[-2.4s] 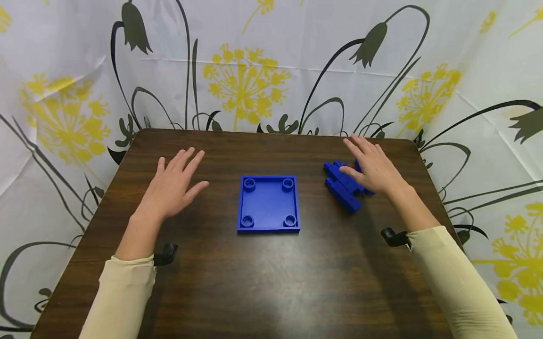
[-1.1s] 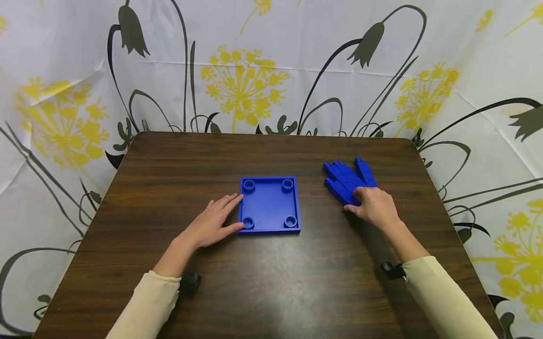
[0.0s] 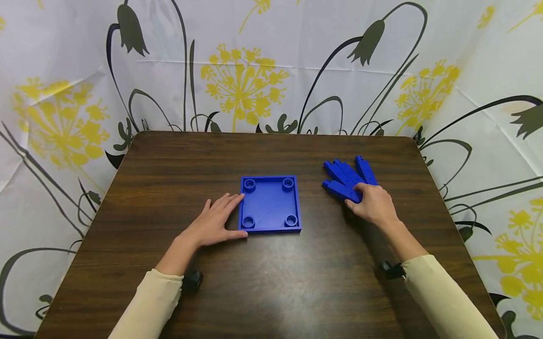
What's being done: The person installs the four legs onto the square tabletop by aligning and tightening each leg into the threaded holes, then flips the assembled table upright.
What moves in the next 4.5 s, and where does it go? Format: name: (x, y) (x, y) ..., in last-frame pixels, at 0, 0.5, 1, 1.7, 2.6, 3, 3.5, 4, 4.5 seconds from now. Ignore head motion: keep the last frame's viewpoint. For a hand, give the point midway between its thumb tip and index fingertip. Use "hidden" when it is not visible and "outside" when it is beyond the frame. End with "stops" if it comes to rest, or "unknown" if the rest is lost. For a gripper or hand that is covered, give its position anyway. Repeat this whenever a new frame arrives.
blue square table leg: (342, 191) (346, 180) (317, 169) (263, 168) (252, 171) stops
right hand: (338, 195) (336, 177) (306, 168) (252, 166) (238, 166) (239, 165) (239, 164) (236, 167) (235, 168)

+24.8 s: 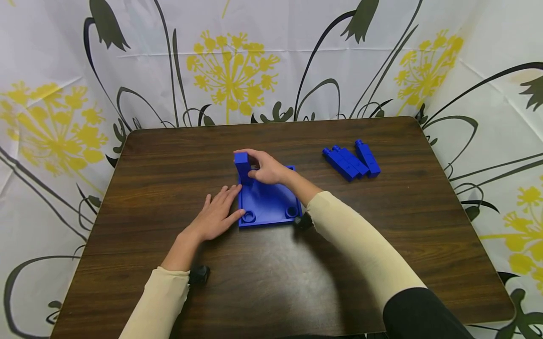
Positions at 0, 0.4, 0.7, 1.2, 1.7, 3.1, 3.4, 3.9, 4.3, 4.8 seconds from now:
right hand: (231, 163) (232, 166) (232, 166) (233, 166) (234, 167) (307, 158) (330, 165) (332, 171) (332, 172) (334, 175)

